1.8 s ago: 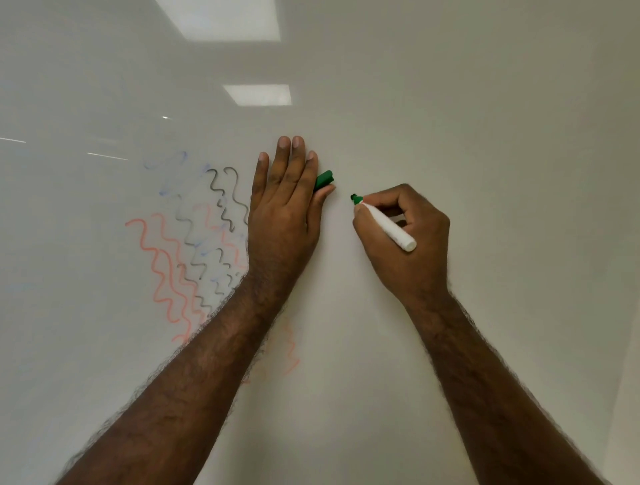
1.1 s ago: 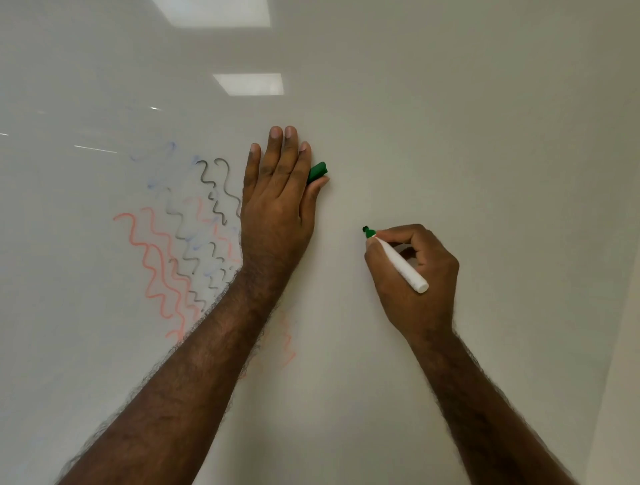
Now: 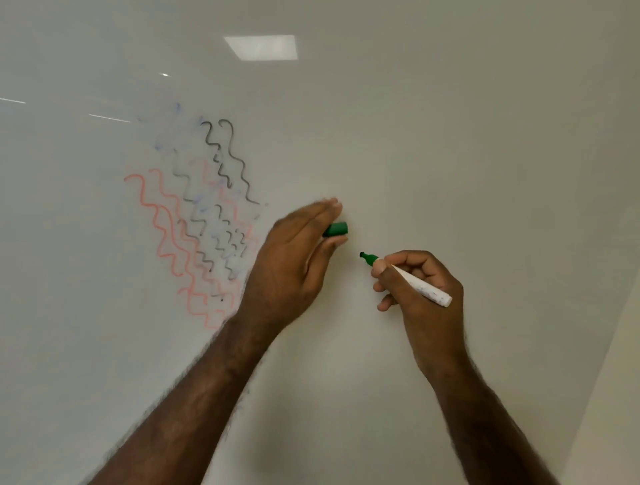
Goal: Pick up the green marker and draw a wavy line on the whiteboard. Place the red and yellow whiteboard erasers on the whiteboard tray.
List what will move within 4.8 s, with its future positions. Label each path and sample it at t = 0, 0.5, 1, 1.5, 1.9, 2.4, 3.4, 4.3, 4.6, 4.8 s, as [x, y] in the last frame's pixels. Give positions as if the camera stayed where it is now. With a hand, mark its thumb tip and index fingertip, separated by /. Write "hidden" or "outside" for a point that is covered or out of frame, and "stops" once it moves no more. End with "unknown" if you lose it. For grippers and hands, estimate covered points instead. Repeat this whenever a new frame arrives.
green marker with white barrel: [408, 280] [391, 324] [402, 346] [348, 375] [232, 406] outside hidden hidden hidden hidden
green marker cap: [336, 229] [331, 324] [336, 352] [298, 396] [181, 431] outside hidden hidden hidden hidden
left hand: [333, 237]/[332, 206] [329, 334]/[337, 311] [335, 359]/[341, 339] [292, 405]/[300, 389] [171, 438]/[186, 430] outside outside outside outside outside
right hand: [385, 269]/[387, 266] [384, 301]/[364, 314] [396, 321]/[379, 339] [334, 353]/[321, 378] [215, 387]/[203, 417] outside outside outside outside outside

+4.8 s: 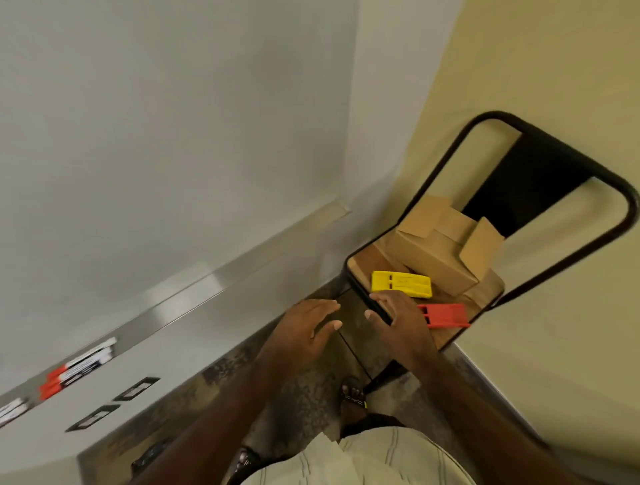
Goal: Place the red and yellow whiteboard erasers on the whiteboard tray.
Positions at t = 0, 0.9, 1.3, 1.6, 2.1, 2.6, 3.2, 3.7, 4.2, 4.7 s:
red whiteboard eraser: [441, 315] [436, 317] [427, 320] [366, 304] [219, 290] [173, 301] stops
left hand: [337, 322]/[336, 306] [411, 334]/[414, 324] [391, 338]/[398, 328] [336, 320]/[342, 311] [184, 318]/[187, 314] [139, 330]/[143, 328] [142, 335]/[150, 323] [268, 288]/[269, 283] [377, 294]/[372, 287] [370, 299]/[373, 294]
right hand: [369, 313]/[373, 299] [457, 331]/[456, 323] [442, 331]/[441, 331] [383, 317]/[384, 317] [230, 291]/[232, 290] [186, 300]/[187, 299] [204, 297]/[196, 296] [312, 282]/[310, 278] [412, 296]/[414, 287] [423, 298]/[420, 296]

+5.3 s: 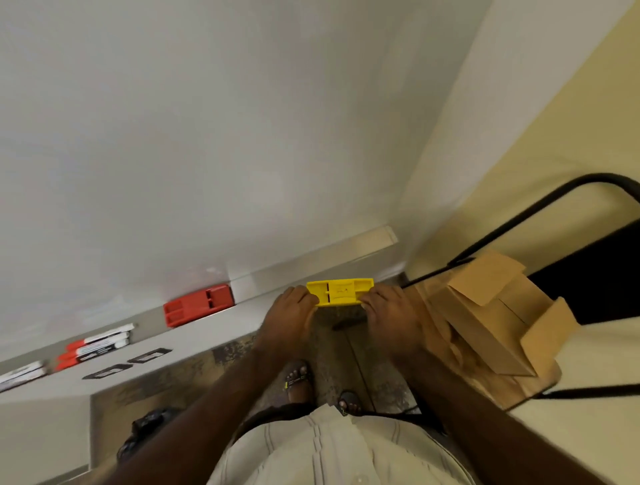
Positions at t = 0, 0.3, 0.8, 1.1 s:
yellow whiteboard eraser: [340, 292] [284, 269] [278, 273] [274, 273]
left hand: [310, 306]/[311, 306] [258, 289]/[261, 289] [250, 296]/[253, 296] [253, 293]/[253, 287]
right hand: [367, 301]/[362, 300] [314, 276]/[307, 274] [307, 279]/[298, 275] [306, 277]/[301, 271]

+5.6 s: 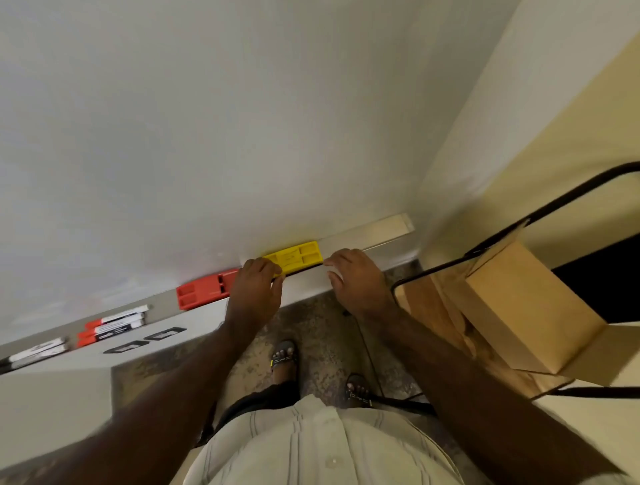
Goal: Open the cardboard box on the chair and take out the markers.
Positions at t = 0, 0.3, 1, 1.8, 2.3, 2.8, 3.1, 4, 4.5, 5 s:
red whiteboard eraser: [208, 289] [208, 289] [208, 289] [208, 289] [208, 289] [208, 289] [213, 288] [321, 285] [440, 328] [443, 333]
yellow whiteboard eraser: [293, 258] [289, 259] [349, 281] [477, 388] stops
left hand: [278, 277]/[276, 277] [269, 276]/[271, 276] [331, 300]/[331, 298] [448, 391]/[443, 388] [379, 357]/[378, 347] [216, 314]/[214, 305] [188, 314]/[187, 302] [295, 303]/[303, 295] [405, 341]/[416, 336] [415, 348]/[424, 334]
right hand: [333, 274]/[329, 265] [318, 271]/[315, 264] [384, 302]/[381, 298] [504, 414]/[499, 408] [427, 375]/[436, 366] [265, 314]/[265, 301] [237, 303]/[236, 289] [353, 302]/[352, 300] [470, 352]/[464, 345] [477, 357]/[467, 348]

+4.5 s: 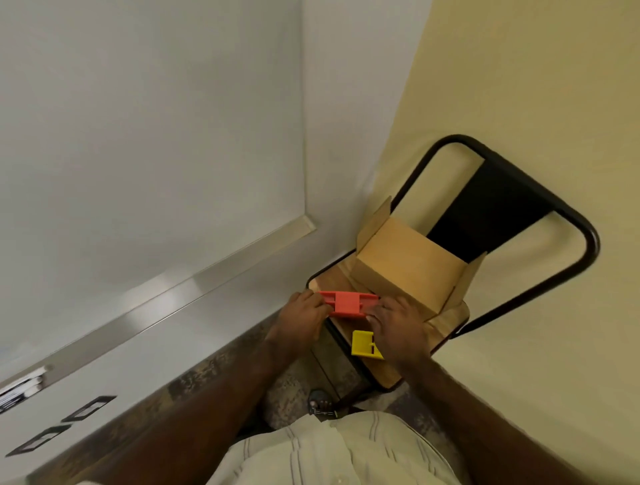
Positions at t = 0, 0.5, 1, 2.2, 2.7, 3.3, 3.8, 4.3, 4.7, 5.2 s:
cardboard box: [410, 265] [410, 265] [411, 266] [405, 278] [403, 282] [407, 285] stops
left hand: [318, 323]/[327, 316] [331, 328]/[338, 314] [385, 272]/[388, 263] [388, 282]/[380, 281] [377, 290]/[371, 244] [372, 294]/[367, 238] stops
right hand: [373, 316]/[370, 312] [382, 319]/[375, 315] [394, 283]/[403, 266] [413, 261]/[410, 282] [425, 250]/[441, 235] [383, 255]/[388, 254] [373, 253]/[368, 256] [372, 248]/[363, 253] stops

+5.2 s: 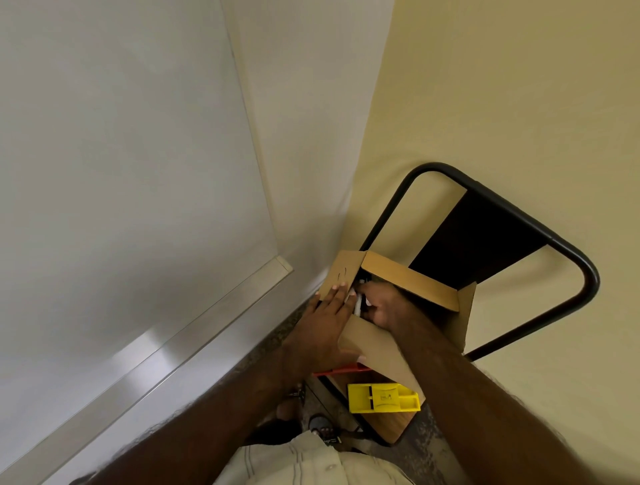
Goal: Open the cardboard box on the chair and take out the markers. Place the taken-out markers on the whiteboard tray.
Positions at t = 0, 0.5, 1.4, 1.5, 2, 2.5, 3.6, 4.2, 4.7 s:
cardboard box: [397, 315] [394, 312] [400, 277] [400, 277] [400, 277] [400, 277] [400, 277] [400, 277] hidden
bunch of blue-capped markers: [360, 300] [382, 299] [320, 426] [296, 448] outside outside outside outside outside
left hand: [366, 354]/[354, 289] [364, 351]/[351, 287] [303, 355]/[297, 367] [276, 372]/[272, 383] outside outside outside outside outside
right hand: [355, 286]/[346, 287] [379, 293]/[369, 295] [314, 399]/[302, 402] [290, 415]/[281, 422] [120, 476]/[119, 461] [38, 465]/[40, 454] [67, 431]/[68, 441] outside outside

